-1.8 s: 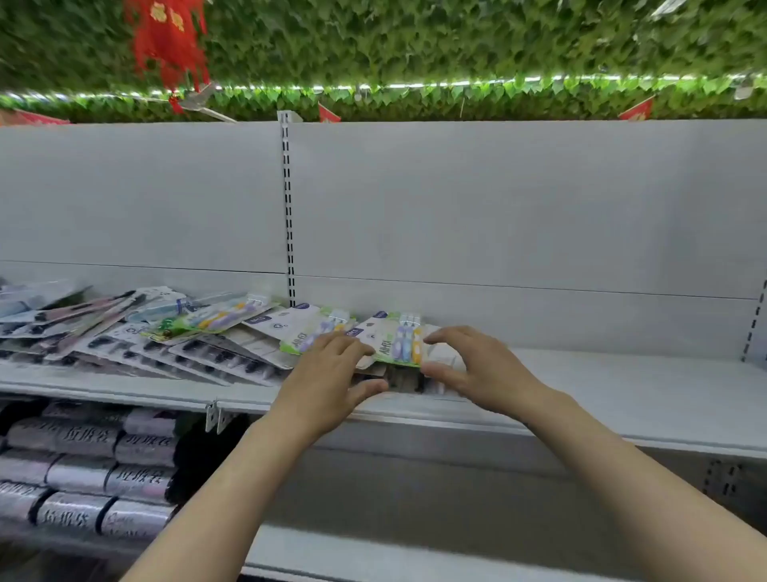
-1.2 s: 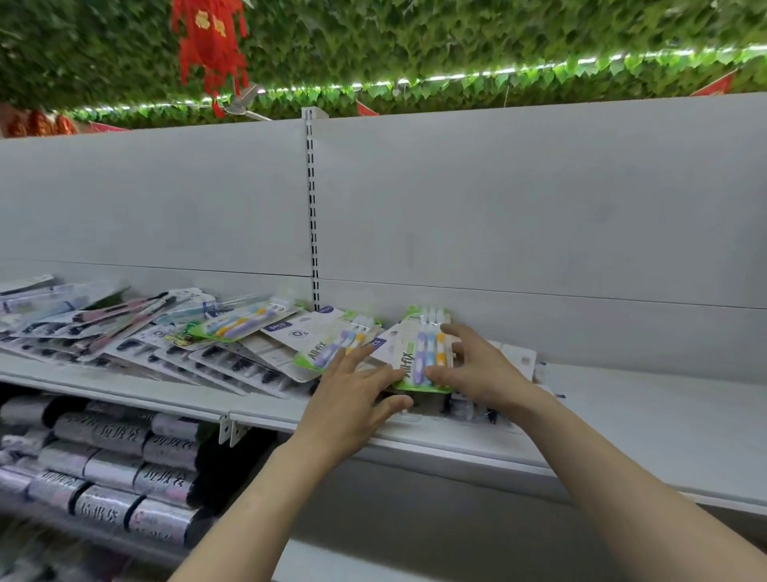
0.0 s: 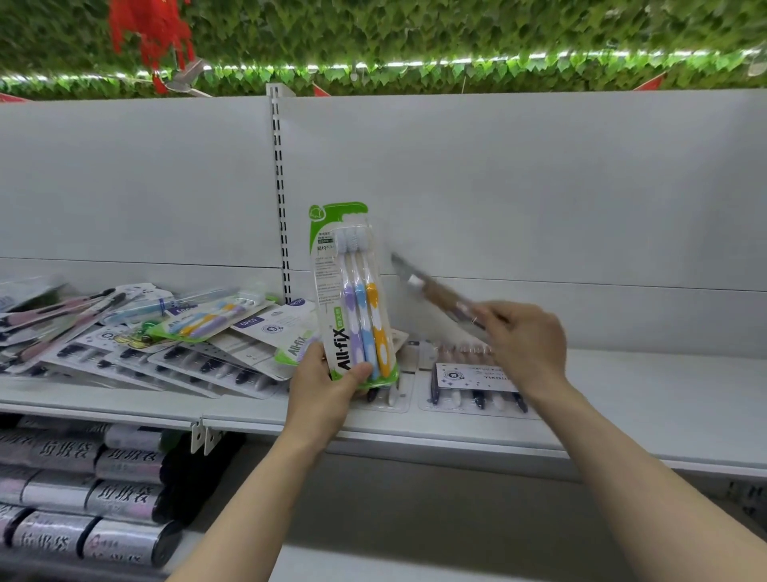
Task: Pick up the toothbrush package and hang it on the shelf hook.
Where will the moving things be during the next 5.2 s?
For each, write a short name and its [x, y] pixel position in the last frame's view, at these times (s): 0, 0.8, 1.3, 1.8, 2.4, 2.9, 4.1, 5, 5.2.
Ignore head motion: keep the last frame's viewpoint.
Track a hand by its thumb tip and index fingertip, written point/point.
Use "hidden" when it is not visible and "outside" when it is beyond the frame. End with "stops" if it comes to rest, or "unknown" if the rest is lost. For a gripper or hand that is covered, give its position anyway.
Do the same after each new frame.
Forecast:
green All-fix three-toothbrush pack: [352, 296] [355, 282] [230, 324] outside outside outside outside outside outside
white and navy six-toothbrush pack: [443, 298] [457, 290] [323, 322] outside outside outside outside outside outside
left hand: [369, 366]/[352, 342] [374, 356]/[364, 341] [246, 402]/[236, 381] outside outside outside outside outside outside
right hand: [471, 304]/[469, 310] [509, 291]/[493, 301] [353, 338]/[362, 318] outside outside outside outside outside outside

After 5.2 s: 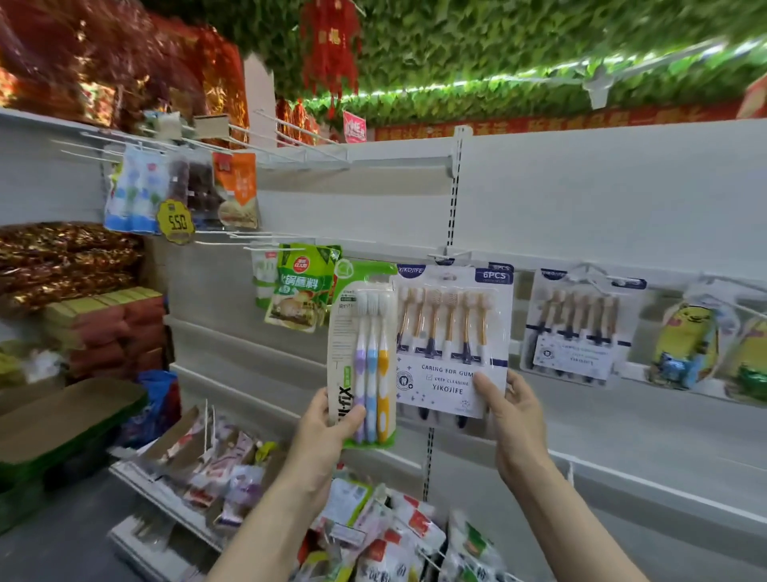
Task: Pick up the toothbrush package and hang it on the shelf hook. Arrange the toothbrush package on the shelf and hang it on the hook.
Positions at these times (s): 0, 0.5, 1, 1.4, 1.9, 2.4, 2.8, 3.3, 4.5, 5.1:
green All-fix three-toothbrush pack: [363, 354] [392, 331] [402, 334] [415, 345] [522, 423] outside hidden outside outside outside
white and navy six-toothbrush pack: [452, 344] [457, 341] [460, 323] [467, 316] [455, 310] [455, 310] hidden hidden hidden hidden
left hand: [363, 412]/[360, 391] [395, 382]/[389, 363] [400, 382]/[397, 364] [411, 395]/[408, 375] [511, 478]/[506, 452] outside outside outside outside unknown
right hand: [476, 377]/[483, 366] [478, 367]/[483, 358] [477, 345]/[485, 339] [491, 337]/[506, 330] [553, 366]/[553, 370] outside outside outside outside unknown

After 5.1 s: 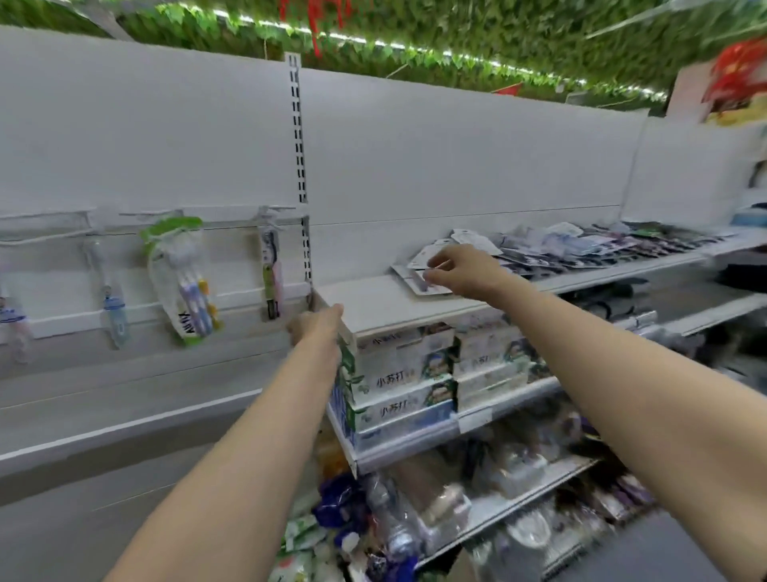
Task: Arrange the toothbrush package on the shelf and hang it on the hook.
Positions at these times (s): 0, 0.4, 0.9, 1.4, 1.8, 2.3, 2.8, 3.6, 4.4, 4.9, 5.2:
white and navy six-toothbrush pack: hidden hidden hidden hidden [728, 234] [728, 234] [710, 236] [727, 203] [717, 207] [734, 207] [741, 206]
green All-fix three-toothbrush pack: hidden hidden hidden hidden hidden [681, 230] [681, 230] [681, 230] [682, 228] [697, 219] [710, 223]
left hand: [353, 296]/[317, 317] [557, 289]/[547, 261] [679, 273]/[670, 255] [732, 265]/[725, 250] outside/[760, 231] [762, 237]/[746, 229] [740, 231]/[715, 233] [741, 222]/[720, 223] [708, 231]/[693, 223] [721, 225]/[714, 220] [736, 224]/[729, 228]
right hand: [424, 275]/[430, 270] [614, 278]/[614, 257] [724, 269]/[725, 252] outside outside outside [740, 233]/[734, 230] [748, 214]/[746, 208] [741, 219]/[741, 214] [759, 219]/[759, 215] [766, 220]/[766, 217]

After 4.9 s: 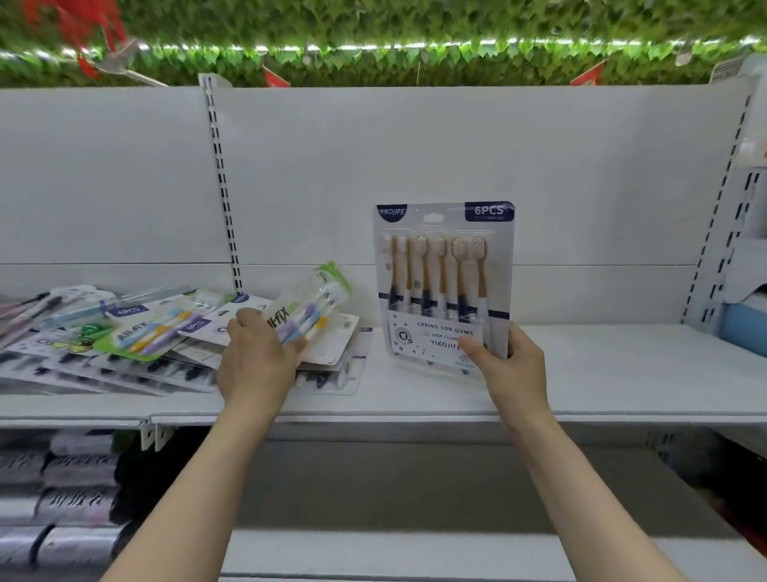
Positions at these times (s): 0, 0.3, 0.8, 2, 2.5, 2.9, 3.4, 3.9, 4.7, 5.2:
white and navy six-toothbrush pack: [445, 292] [442, 294] [244, 270] outside outside outside outside outside outside outside
green All-fix three-toothbrush pack: [302, 311] [285, 327] [10, 334] outside hidden hidden outside outside outside outside
left hand: [300, 338]/[256, 325] [281, 346]/[243, 355] outside outside unknown
right hand: [462, 338]/[468, 325] [456, 346]/[462, 337] [232, 352]/[248, 343] outside outside outside outside outside outside outside

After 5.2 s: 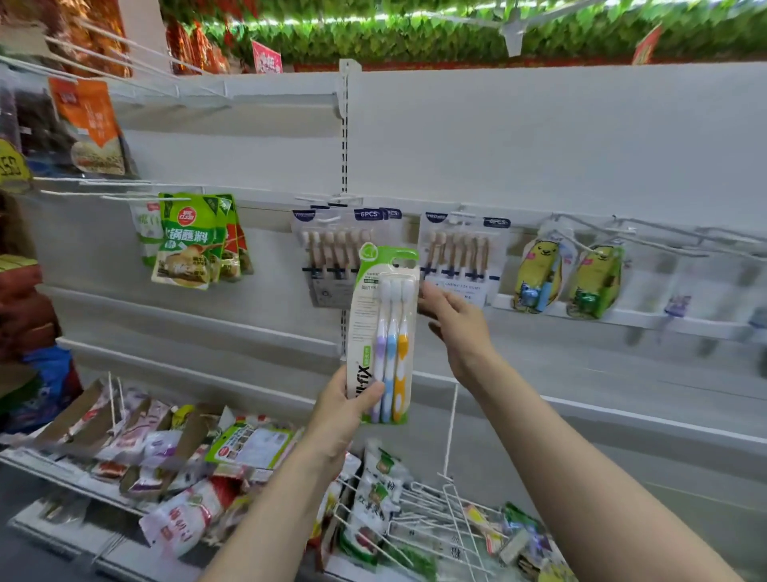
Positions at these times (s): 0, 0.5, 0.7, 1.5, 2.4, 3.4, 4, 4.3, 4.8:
green All-fix three-toothbrush pack: [383, 334] [727, 411] outside outside outside outside outside outside outside
left hand: [382, 387]/[379, 367] [648, 451]/[636, 432] outside outside outside outside outside outside outside
right hand: [419, 285]/[411, 292] [700, 340]/[679, 346] outside outside outside outside outside outside outside

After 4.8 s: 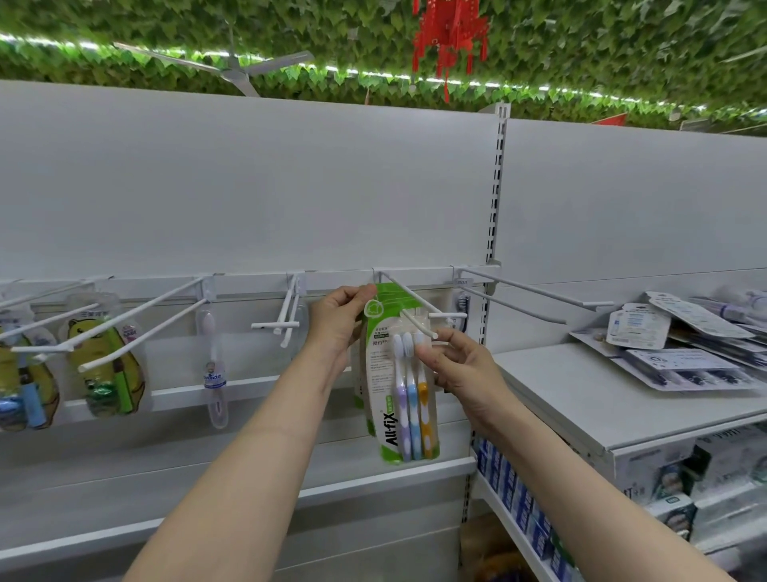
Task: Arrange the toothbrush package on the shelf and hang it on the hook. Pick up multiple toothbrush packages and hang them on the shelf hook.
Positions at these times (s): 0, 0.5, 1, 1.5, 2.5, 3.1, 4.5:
green All-fix three-toothbrush pack: [403, 378] [385, 377] [401, 387] [457, 406] hidden hidden hidden
left hand: [376, 290]/[375, 295] [356, 284]/[365, 292] [348, 315]/[348, 317] [606, 475]/[551, 414] outside outside outside
right hand: [416, 350]/[417, 339] [411, 351]/[412, 342] [424, 352]/[426, 348] [683, 429]/[659, 390] outside outside outside

